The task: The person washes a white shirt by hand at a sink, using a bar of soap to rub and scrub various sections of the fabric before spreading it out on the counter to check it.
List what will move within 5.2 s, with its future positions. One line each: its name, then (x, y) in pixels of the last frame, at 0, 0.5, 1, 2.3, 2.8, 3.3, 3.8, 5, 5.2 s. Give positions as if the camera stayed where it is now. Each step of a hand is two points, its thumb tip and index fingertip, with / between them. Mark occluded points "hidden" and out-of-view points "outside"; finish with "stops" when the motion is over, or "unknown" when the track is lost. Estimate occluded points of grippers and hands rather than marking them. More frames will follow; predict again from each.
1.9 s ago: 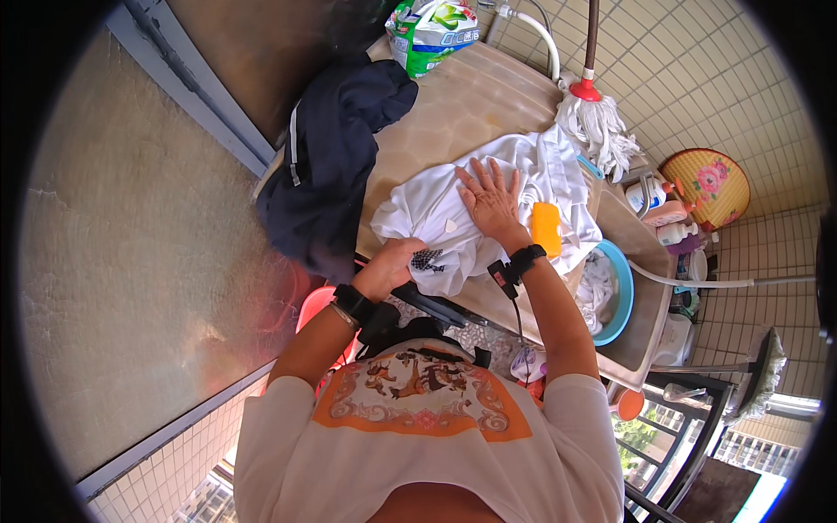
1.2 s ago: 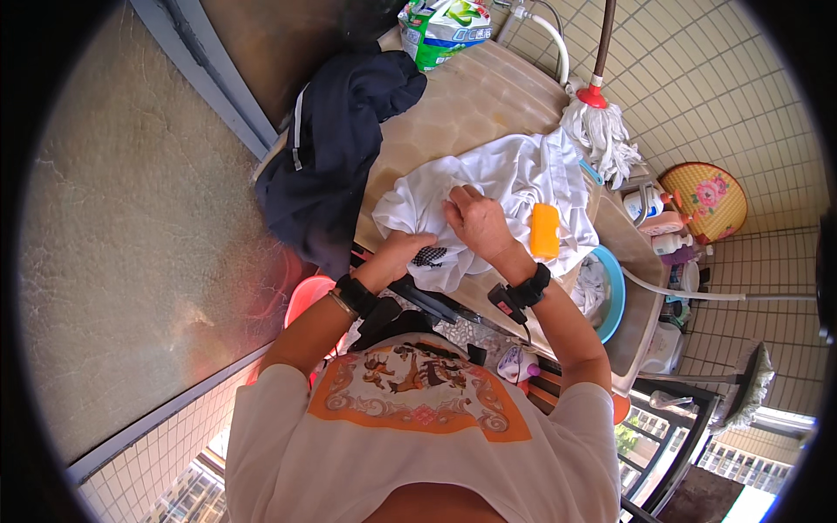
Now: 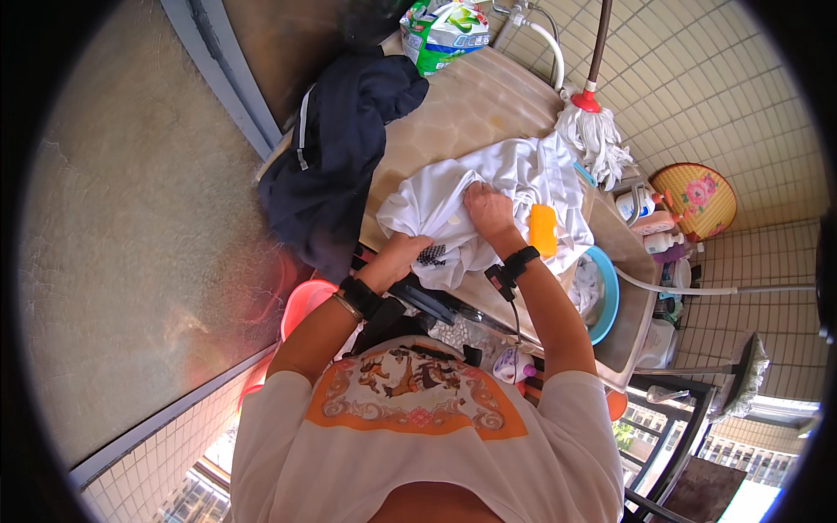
white shirt: (481, 207) (488, 205) (486, 209) (504, 194) (511, 200) (524, 191) (507, 194) stops
left hand: (433, 238)/(436, 236) (437, 237)/(442, 239) (435, 236)/(440, 236) (433, 252)/(440, 201) (430, 220)/(442, 192) (507, 196)/(505, 195) (473, 196)/(484, 201) (484, 243)/(478, 204) (475, 219)/(482, 194)
right hand: (468, 196)/(476, 197) (436, 222)/(438, 213) (485, 183)/(492, 183) (475, 207)/(476, 199) (546, 188)/(538, 188) (513, 202)/(525, 194) (502, 201)/(503, 196) (541, 179)/(535, 176) (539, 180)/(536, 178)

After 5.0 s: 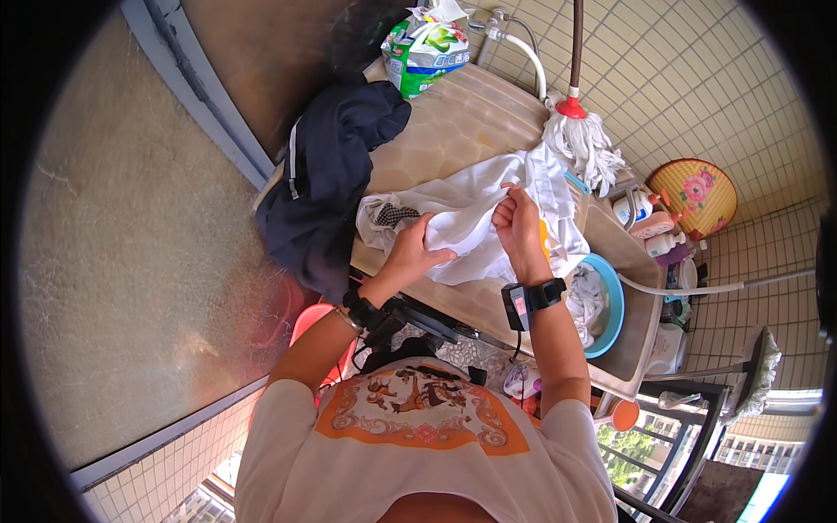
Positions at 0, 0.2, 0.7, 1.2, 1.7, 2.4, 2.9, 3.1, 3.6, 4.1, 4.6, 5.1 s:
left hand: (456, 259)/(449, 222) (445, 237)/(450, 212) (451, 218)/(460, 193) (449, 223)/(454, 210) (436, 206)/(459, 201) (417, 190)/(440, 186) (433, 204)/(445, 198) (430, 203)/(445, 200) (431, 201)/(437, 197) (438, 227)/(436, 200) (434, 234)/(433, 193) (426, 205)/(442, 191)
right hand: (511, 191)/(505, 189) (510, 192)/(507, 190) (498, 199)/(498, 199) (487, 190)/(482, 179) (445, 198)/(437, 180) (420, 207)/(425, 179) (440, 185)/(440, 171) (451, 182)/(442, 181) (454, 184)/(448, 186) (483, 187)/(470, 192) (481, 214)/(476, 206) (426, 213)/(420, 196)

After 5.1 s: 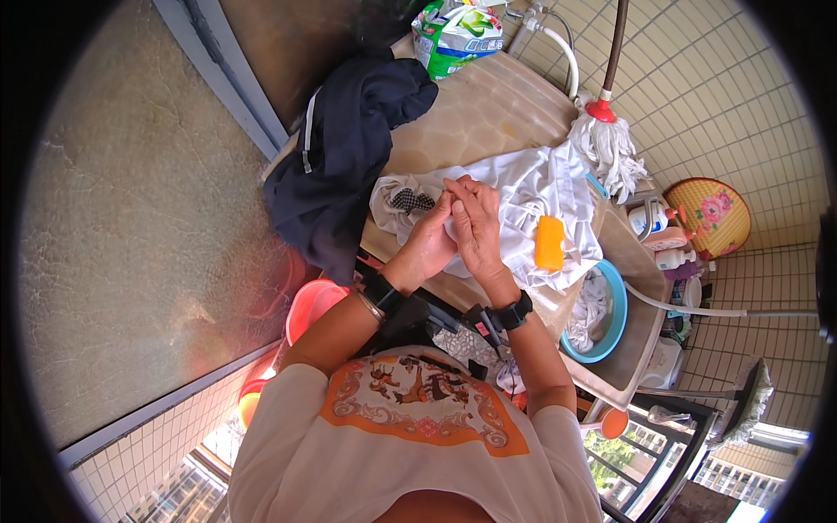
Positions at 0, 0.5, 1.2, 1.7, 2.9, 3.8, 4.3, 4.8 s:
left hand: (452, 196)/(470, 183) (443, 189)/(468, 184) (427, 184)/(458, 182) (420, 183)/(462, 181) (436, 218)/(455, 212) (470, 230)/(465, 205) (440, 186)/(458, 180) (479, 224)/(472, 217)
right hand: (454, 207)/(449, 187) (454, 201)/(462, 171) (444, 208)/(452, 178) (439, 203)/(441, 173) (457, 220)/(453, 213) (487, 227)/(485, 227) (534, 238)/(528, 238) (533, 210)/(528, 214)

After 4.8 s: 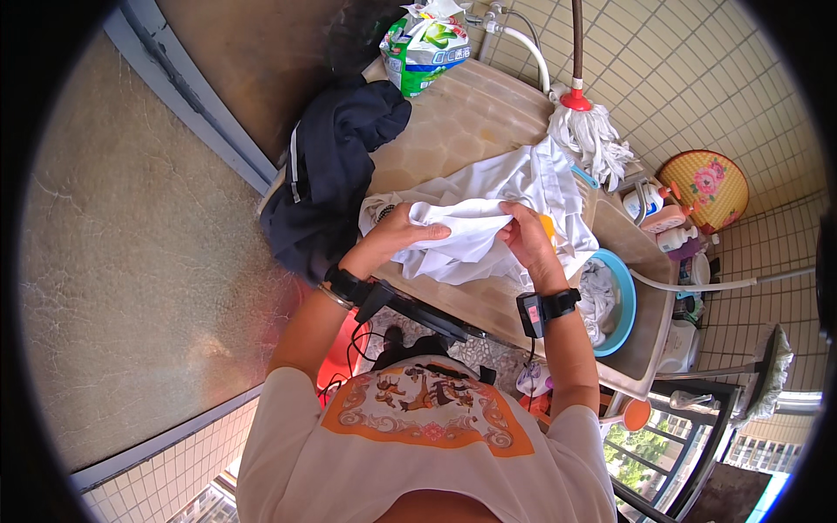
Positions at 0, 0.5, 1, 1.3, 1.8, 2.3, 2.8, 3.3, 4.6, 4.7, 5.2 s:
left hand: (446, 228)/(443, 222) (436, 201)/(447, 202) (441, 203)/(457, 208) (429, 199)/(454, 194) (420, 197)/(445, 192) (422, 202)/(443, 196) (417, 195)/(435, 203) (412, 198)/(441, 198) (433, 210)/(447, 201) (431, 204)/(446, 195) (433, 199)/(443, 185)
right hand: (504, 207)/(500, 211) (484, 210)/(485, 212) (499, 197)/(495, 183) (433, 213)/(435, 187) (424, 207)/(432, 180) (429, 201)/(436, 183) (447, 190)/(438, 189) (428, 221)/(428, 210) (441, 194)/(444, 182) (440, 203)/(447, 184) (441, 229)/(452, 208)

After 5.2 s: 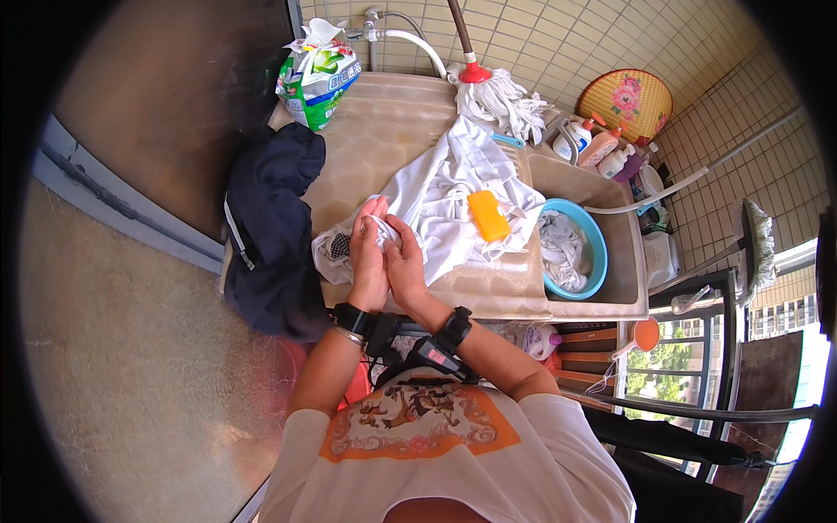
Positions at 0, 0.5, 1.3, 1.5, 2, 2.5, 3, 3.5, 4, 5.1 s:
white shirt: (437, 205) (446, 207) (473, 194) (475, 204) (464, 206) (458, 210) (463, 202) (447, 207) (458, 196) (442, 194)
orange bar of soap: (488, 216) (488, 216) (488, 216) (488, 216) (485, 215) (486, 217) (472, 251) (478, 255) stops
left hand: (370, 217)/(375, 201) (403, 229)/(408, 224) (391, 207)/(399, 211) (364, 190)/(376, 200) (395, 171)/(367, 150) (465, 258)/(474, 234) (448, 273)/(449, 261) (432, 216)/(435, 204) (390, 219)/(384, 208) (350, 210)/(352, 208)
right hand: (390, 241)/(392, 218) (417, 236)/(408, 228) (462, 212)/(450, 204) (505, 186)/(499, 189) (491, 221)/(510, 203) (500, 225)/(505, 205) (496, 263)/(492, 235) (502, 188)/(510, 183) (540, 127)/(525, 133) (534, 121)/(521, 126)

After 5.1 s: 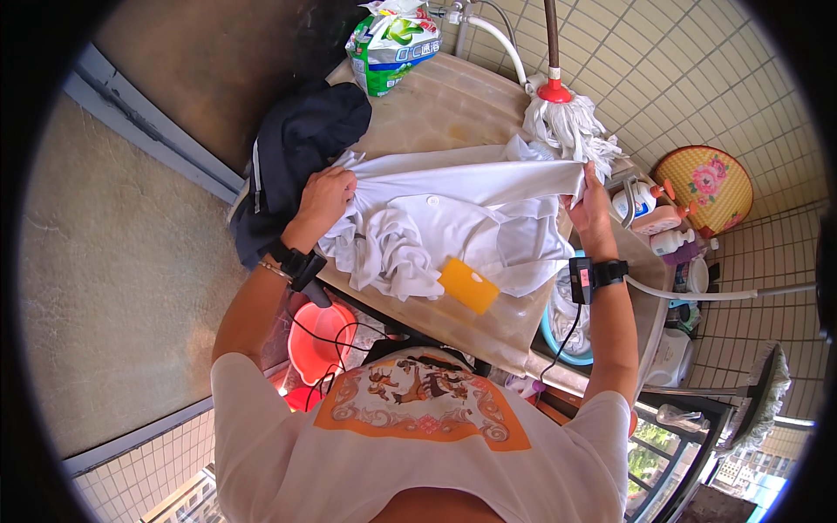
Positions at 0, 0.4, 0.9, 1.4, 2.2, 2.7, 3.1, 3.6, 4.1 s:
white shirt: (447, 212) (440, 214) (439, 212) (442, 211) (447, 215) (450, 216) (450, 217) (413, 219) (393, 210)
orange bar of soap: (468, 285) (468, 285) (468, 285) (468, 285) (463, 284) (479, 265) (527, 234) (468, 227) (290, 182)
left hand: (347, 195)/(349, 194) (311, 183)/(312, 180) (392, 249)/(402, 244) (423, 246)/(427, 242) (421, 256)/(428, 252) (420, 270)/(425, 264) (425, 284)/(431, 281) (395, 275)/(388, 231) (364, 283)/(357, 235)
right hand: (588, 168)/(572, 167) (578, 206)/(566, 211) (529, 214)/(520, 216) (497, 207)/(484, 205) (469, 309)/(475, 266) (484, 283)/(491, 254) (549, 228)/(518, 228) (477, 219)/(450, 222) (253, 185)/(263, 177)

